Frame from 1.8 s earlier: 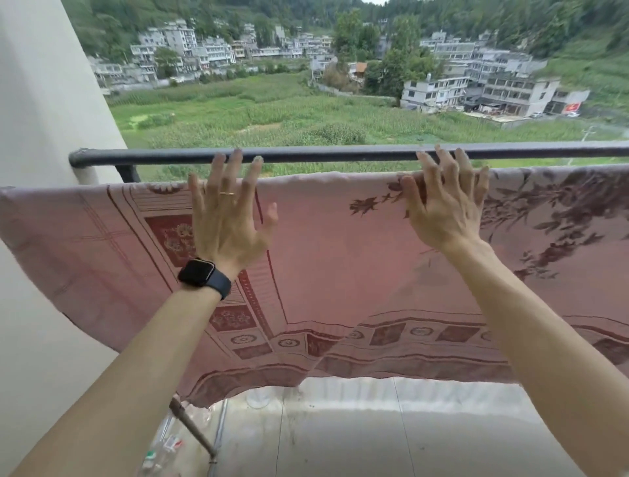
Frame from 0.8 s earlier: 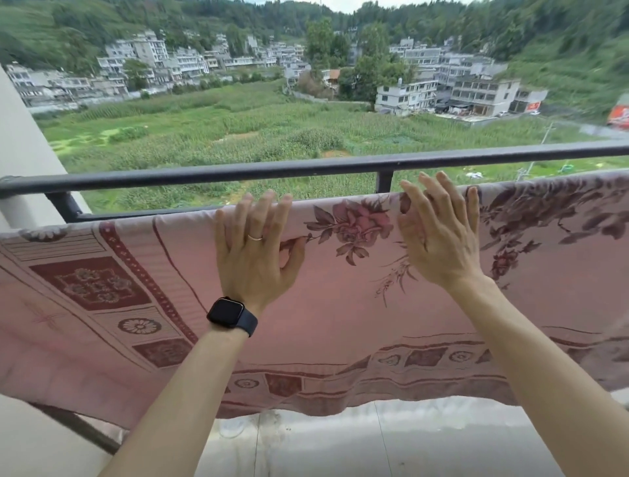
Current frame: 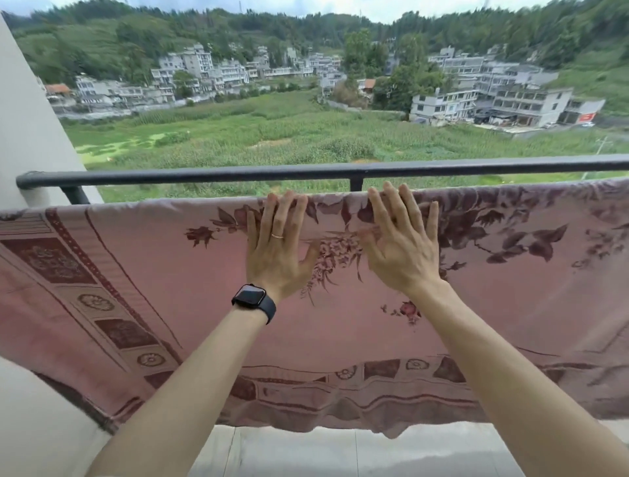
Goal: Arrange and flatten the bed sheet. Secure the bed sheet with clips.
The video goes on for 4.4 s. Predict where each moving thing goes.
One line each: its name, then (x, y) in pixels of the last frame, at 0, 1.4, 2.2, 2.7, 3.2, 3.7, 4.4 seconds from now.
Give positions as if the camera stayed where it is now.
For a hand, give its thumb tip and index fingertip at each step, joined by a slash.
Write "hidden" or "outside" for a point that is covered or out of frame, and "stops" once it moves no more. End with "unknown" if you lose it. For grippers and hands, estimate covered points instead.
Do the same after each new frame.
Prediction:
pink floral bed sheet: (344, 305) (480, 288) (540, 284) outside stops
left hand: (315, 239)/(298, 199) (477, 218)/(467, 183) (593, 231)/(587, 192) outside outside outside outside
right hand: (364, 226)/(376, 188) (545, 209)/(548, 182) outside outside outside outside outside

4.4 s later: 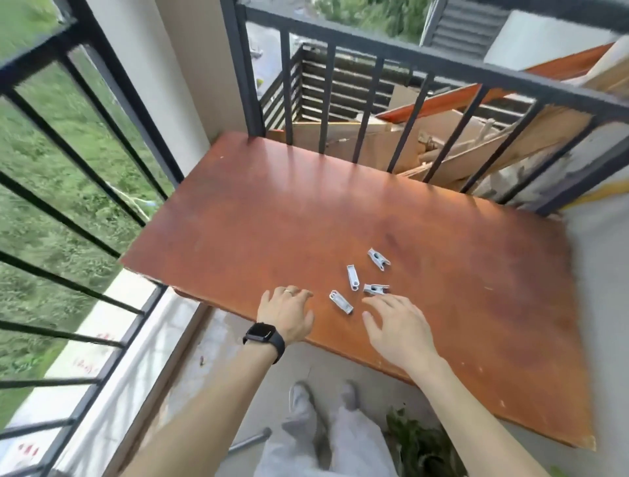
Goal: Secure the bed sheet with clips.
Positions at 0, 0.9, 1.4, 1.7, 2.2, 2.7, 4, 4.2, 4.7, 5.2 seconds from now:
pale grey plastic clip: (354, 277) (300, 283) outside outside hidden hidden hidden hidden hidden hidden
pale grey plastic clip: (341, 302) (273, 315) outside hidden hidden hidden hidden hidden hidden outside
left hand: (311, 309)/(311, 291) (259, 293)/(262, 289) outside unknown
right hand: (368, 310)/(364, 298) (305, 285)/(309, 285) outside outside unknown

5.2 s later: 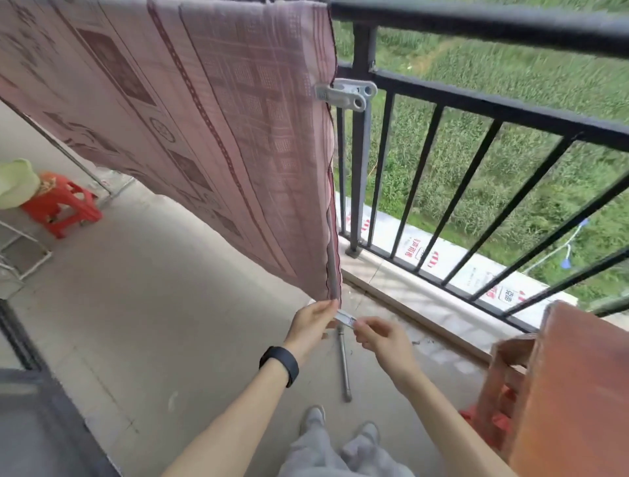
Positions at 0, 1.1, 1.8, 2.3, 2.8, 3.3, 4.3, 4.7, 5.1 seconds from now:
pink floral bed sheet: (177, 118) (177, 118) (259, 229) (257, 241) (262, 242) (271, 244) (255, 218) (266, 213) (268, 221)
pale grey plastic clip: (343, 319) (369, 300) (344, 286) (348, 297) (351, 300) (354, 304) (352, 300) (348, 306) (354, 306)
left hand: (337, 302)/(343, 306) (326, 289)/(316, 283) (331, 288)/(329, 288) (336, 298)/(329, 290) (333, 307)/(331, 308) (346, 312)/(343, 312) (339, 287)/(337, 291) (341, 289)/(340, 292) (347, 298)/(344, 300)
right hand: (356, 325)/(353, 334) (357, 310)/(362, 309) (331, 295)/(337, 284) (338, 300)/(342, 295) (340, 301)/(345, 299) (343, 306)/(346, 305) (338, 308)/(347, 300) (337, 311)/(347, 307) (343, 313)/(350, 308)

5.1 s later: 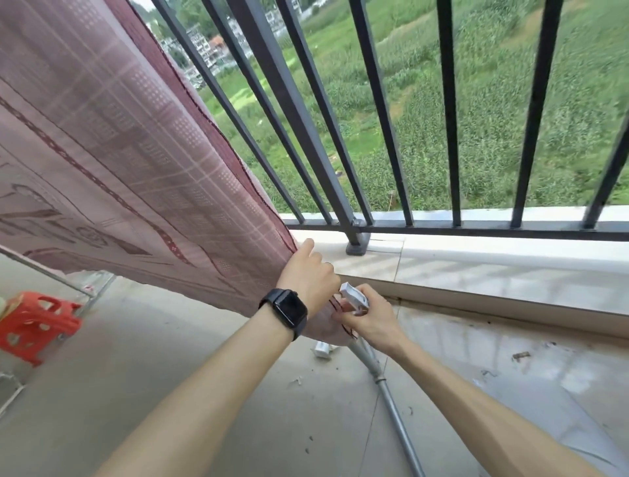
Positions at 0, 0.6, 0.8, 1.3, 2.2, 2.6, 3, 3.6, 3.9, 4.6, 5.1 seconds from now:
pink floral bed sheet: (123, 177) (134, 185) (151, 193) (160, 204) (187, 216) (186, 214) (190, 215) (167, 146) stops
pale grey plastic clip: (354, 297) (355, 306) (362, 307) (364, 317) (378, 329) (364, 320) (362, 330) (359, 347) stops
left hand: (322, 276)/(320, 286) (335, 289)/(335, 291) (341, 292)/(335, 299) (348, 313)/(343, 314) (355, 322)/(348, 317) (351, 318)/(346, 316) (351, 321)/(350, 318) (489, 277)/(496, 260) unknown
right hand: (336, 318)/(347, 303) (341, 323)/(351, 310) (342, 328)/(358, 311) (351, 330)/(354, 318) (379, 339)/(385, 327) (361, 328)/(362, 310) (372, 333)/(375, 312) unknown

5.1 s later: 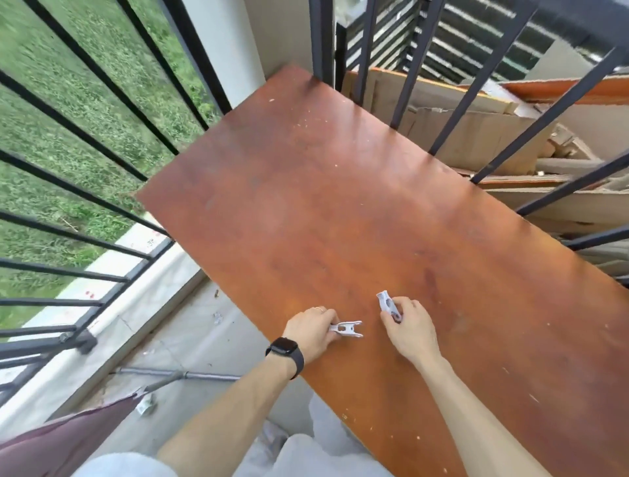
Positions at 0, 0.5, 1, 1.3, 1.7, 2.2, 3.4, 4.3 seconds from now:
pale grey plastic clip: (389, 306) (139, 420) outside outside hidden hidden hidden hidden
pale grey plastic clip: (346, 329) (126, 452) outside hidden hidden hidden hidden hidden
left hand: (343, 330)/(335, 323) (124, 463)/(124, 443) outside unknown
right hand: (385, 315)/(388, 308) (130, 440)/(135, 425) outside unknown

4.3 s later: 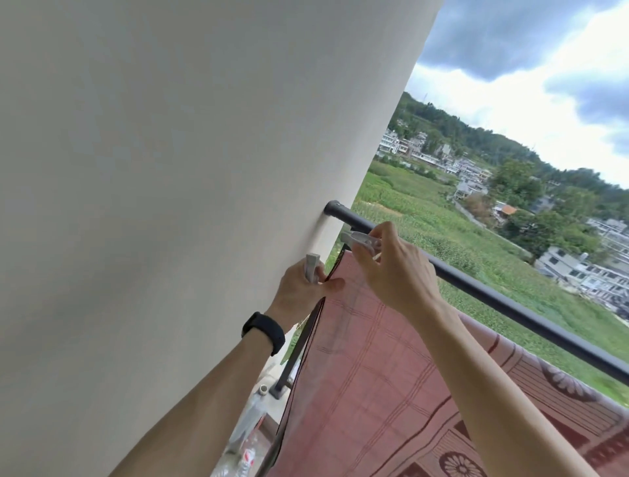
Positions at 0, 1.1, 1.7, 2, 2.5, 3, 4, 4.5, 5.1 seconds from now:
pink floral bed sheet: (432, 388) (411, 386) (416, 393) (411, 392) (424, 401) (414, 391) (422, 405) (422, 405) (403, 448)
pale grey plastic clip: (362, 241) (313, 244) (325, 248) (325, 251) (326, 260) (329, 266) (345, 265) (345, 265) hidden
pale grey plastic clip: (312, 268) (282, 240) (293, 245) (292, 248) (282, 242) (296, 228) (276, 421) (281, 466) (296, 454)
left hand: (348, 285)/(324, 282) (310, 248)/(300, 243) (332, 258)/(322, 252) (339, 258)/(329, 256) (320, 261)/(292, 250) (324, 267)/(296, 242) (280, 416)/(281, 412) (282, 462)/(284, 454) (259, 438)/(278, 420)
right hand: (354, 242)/(371, 238) (340, 254)/(340, 252) (340, 252)/(346, 254) (341, 253)/(347, 256) (344, 253)/(349, 255) (339, 256)/(338, 255) (265, 444)/(271, 433) outside/(279, 476) (270, 448)/(284, 457)

